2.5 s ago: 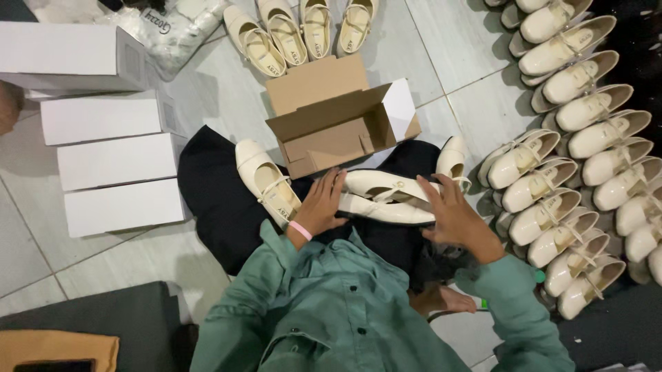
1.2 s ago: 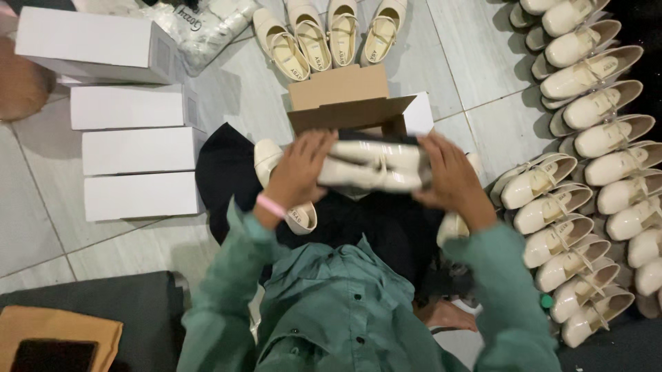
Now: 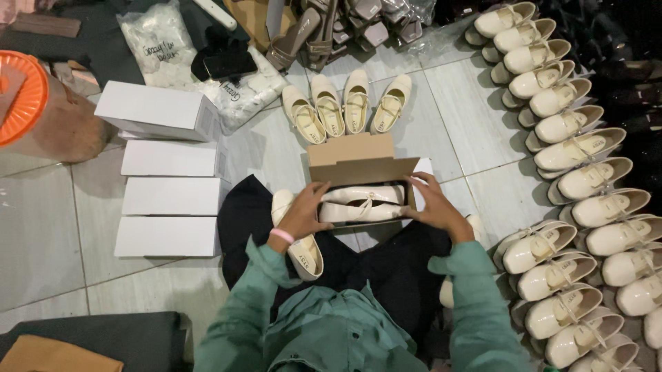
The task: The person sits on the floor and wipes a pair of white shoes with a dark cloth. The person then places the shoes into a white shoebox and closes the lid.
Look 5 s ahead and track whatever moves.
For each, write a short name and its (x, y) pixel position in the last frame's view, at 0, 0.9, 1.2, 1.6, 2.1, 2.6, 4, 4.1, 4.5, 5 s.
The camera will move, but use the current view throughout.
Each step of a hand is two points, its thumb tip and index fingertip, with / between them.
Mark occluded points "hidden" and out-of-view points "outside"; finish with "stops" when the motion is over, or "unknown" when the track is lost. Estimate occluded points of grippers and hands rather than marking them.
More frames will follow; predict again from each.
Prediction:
pair of cream strap shoes: (362, 204) (369, 193) (369, 192) (361, 187) (355, 189) hidden hidden hidden hidden hidden
white cardboard shoebox: (363, 193) (373, 184) (374, 184) (360, 181) (353, 193) (368, 185) (369, 189) (371, 192) (370, 191) (362, 190)
left hand: (327, 223)/(324, 184) (328, 201)/(329, 176) (341, 204)/(330, 176) (337, 199)/(326, 174) (334, 200)/(315, 170) (339, 207)/(348, 198) (347, 208)/(353, 205) (345, 209)/(354, 205) (357, 215)/(357, 205) (342, 204)/(352, 199)
right hand: (405, 210)/(409, 175) (408, 210)/(409, 182) (399, 206)/(412, 181) (371, 175)/(392, 147) (352, 175)/(341, 159) (384, 210)/(368, 192) (393, 218)/(383, 206) (394, 216)/(384, 205) (392, 209)/(380, 198) (402, 208)/(385, 199)

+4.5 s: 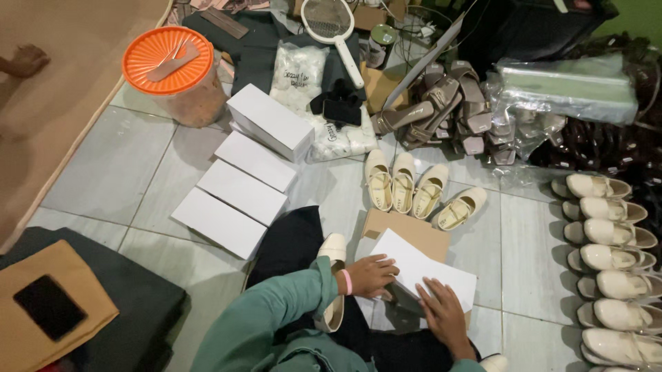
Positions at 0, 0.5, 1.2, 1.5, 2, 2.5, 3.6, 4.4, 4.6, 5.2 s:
white cardboard shoebox: (424, 272) (419, 269) (390, 253) (319, 211) (248, 152) stops
white cardboard shoebox: hidden hidden (401, 278) (401, 278) (401, 278) (401, 278) (385, 283) (392, 279) (389, 276) (405, 274)
left hand: (388, 288)/(392, 279) (378, 271)/(389, 271) (368, 270)/(366, 255) (336, 237)/(316, 221) (246, 144)/(232, 157) (313, 215)/(316, 206) (371, 311)/(384, 279) (379, 269)/(388, 261) (368, 265)/(380, 263) (375, 265)/(380, 248)
right hand: (421, 301)/(417, 284) (431, 306)/(419, 287) (396, 284)/(418, 239) (323, 266)/(350, 216) (378, 306)/(386, 290) (364, 309)/(369, 295) (404, 292)/(412, 280) (430, 291)/(439, 290) (429, 300)/(438, 293) (429, 295)/(425, 295)

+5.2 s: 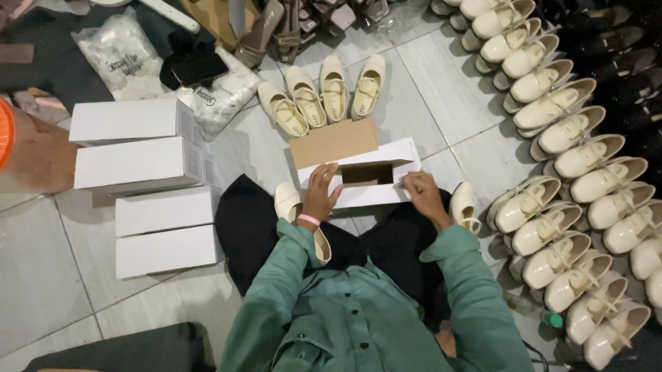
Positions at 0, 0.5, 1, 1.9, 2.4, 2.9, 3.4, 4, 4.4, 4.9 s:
white cardboard shoebox: (367, 182) (372, 182) (361, 175) (343, 171) stops
dark grey cloth: hidden hidden (493, 312) (473, 304) (476, 329) (495, 343) (490, 342) (493, 333) (487, 347) (492, 337)
left hand: (343, 186)/(338, 168) (352, 185)/(340, 180) (328, 143)/(329, 146) (483, 289)/(494, 282) (498, 312)/(496, 303) (509, 341)/(510, 322) (522, 331)/(525, 311) (533, 326)/(531, 300) (501, 330)/(498, 309) (489, 246)/(474, 236)
right hand: (403, 178)/(400, 180) (392, 181)/(405, 162) (393, 206)/(395, 191) (495, 301)/(497, 294) (524, 346)/(514, 341) (507, 364)/(511, 356) (500, 354)/(495, 362) outside/(491, 350) outside/(527, 365) (548, 355)/(570, 361)

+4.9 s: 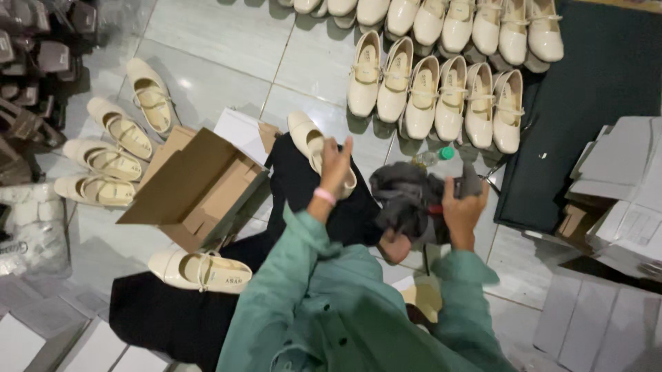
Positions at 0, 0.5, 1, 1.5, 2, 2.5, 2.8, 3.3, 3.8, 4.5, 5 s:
dark grey cloth: (414, 199) (411, 193) (411, 181) (383, 138) (351, 111) (369, 148) (390, 172) (381, 184) (373, 202) (367, 202) (368, 205)
cream strap shoe: (320, 153) (314, 153) (257, 161) (148, 207) (123, 233) (110, 244) (130, 234) (212, 210) (293, 198) stops
small bottle with green cap: (432, 158) (433, 160) (438, 146) (412, 117) (320, 99) (347, 133) (383, 142) (351, 140) stops
left hand: (354, 138)/(342, 139) (336, 141)/(320, 134) (231, 170)/(257, 132) (160, 212)/(189, 157) (130, 240)/(158, 185) (138, 240)/(160, 190) (149, 230)/(174, 183) (220, 205)/(238, 174) (286, 191)/(304, 173) (284, 192)/(300, 174) (289, 187)/(300, 172)
right hand: (449, 179)/(464, 168) (428, 156)/(439, 153) (455, 131)/(459, 136) (421, 112)/(402, 97) (336, 77)/(350, 78) (353, 123)/(371, 112) (391, 136)/(411, 118) (359, 177)/(367, 171) (355, 242)/(347, 230) (344, 246)/(346, 242) (347, 253)/(351, 247)

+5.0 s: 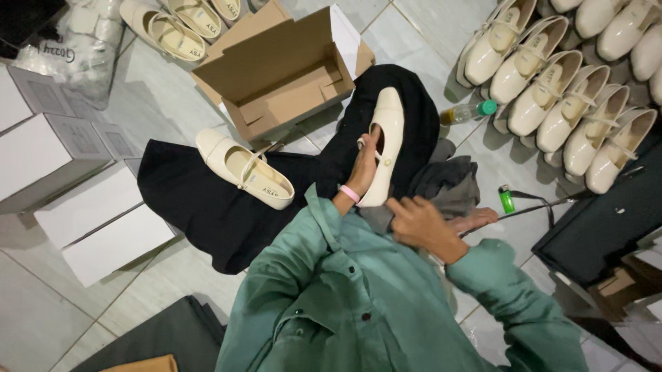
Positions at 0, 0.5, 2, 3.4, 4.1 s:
dark grey cloth: (434, 189) (437, 185) (429, 181) (392, 160) (380, 159)
cream strap shoe: (383, 148) (375, 169) (322, 169) (273, 165) (271, 180)
left hand: (365, 136)/(376, 125) (352, 201)/(382, 187) (301, 235)/(324, 161) (349, 242)/(328, 165) (361, 249)/(338, 197)
right hand: (397, 226)/(403, 223) (402, 214)/(410, 200) (392, 193)/(411, 173) (362, 194)/(373, 176) (346, 188)/(369, 173)

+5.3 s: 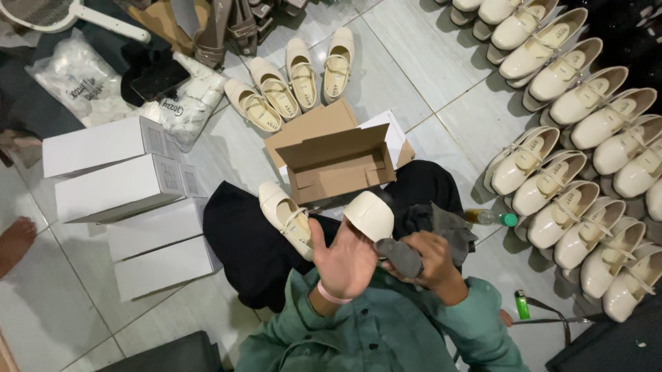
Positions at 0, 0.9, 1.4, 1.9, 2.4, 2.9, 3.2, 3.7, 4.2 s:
dark grey cloth: (426, 238) (422, 236) (423, 219) (418, 209) (416, 213) (418, 227) (422, 231) (423, 232) (502, 247)
cream strap shoe: (369, 217) (371, 216) (379, 198) (373, 222) (374, 222) (369, 227) (371, 226) (375, 222) (375, 220)
left hand: (309, 221)/(368, 197) (309, 225)/(370, 201) (354, 188)/(378, 181) (352, 202)/(379, 199) (352, 203)/(382, 203) (359, 212)/(378, 208) (364, 220)/(377, 216) (375, 220)/(376, 207) (375, 227)/(375, 222)
right hand: (382, 260)/(401, 242) (378, 259)/(403, 237) (373, 235)/(388, 221) (385, 200)/(404, 195) (379, 221)/(402, 214) (377, 241)/(401, 236) (380, 254)/(402, 249) (380, 254)/(399, 255) (574, 266)/(582, 277)

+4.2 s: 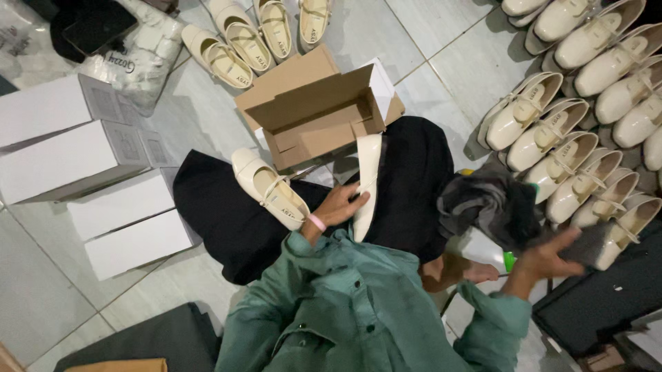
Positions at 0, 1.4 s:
dark grey cloth: (494, 210) (474, 215)
small bottle with green cap: (507, 183) (487, 183)
left hand: (366, 195)/(366, 189) (367, 202)/(374, 209)
right hand: (566, 227)/(573, 236) (502, 183)/(507, 184)

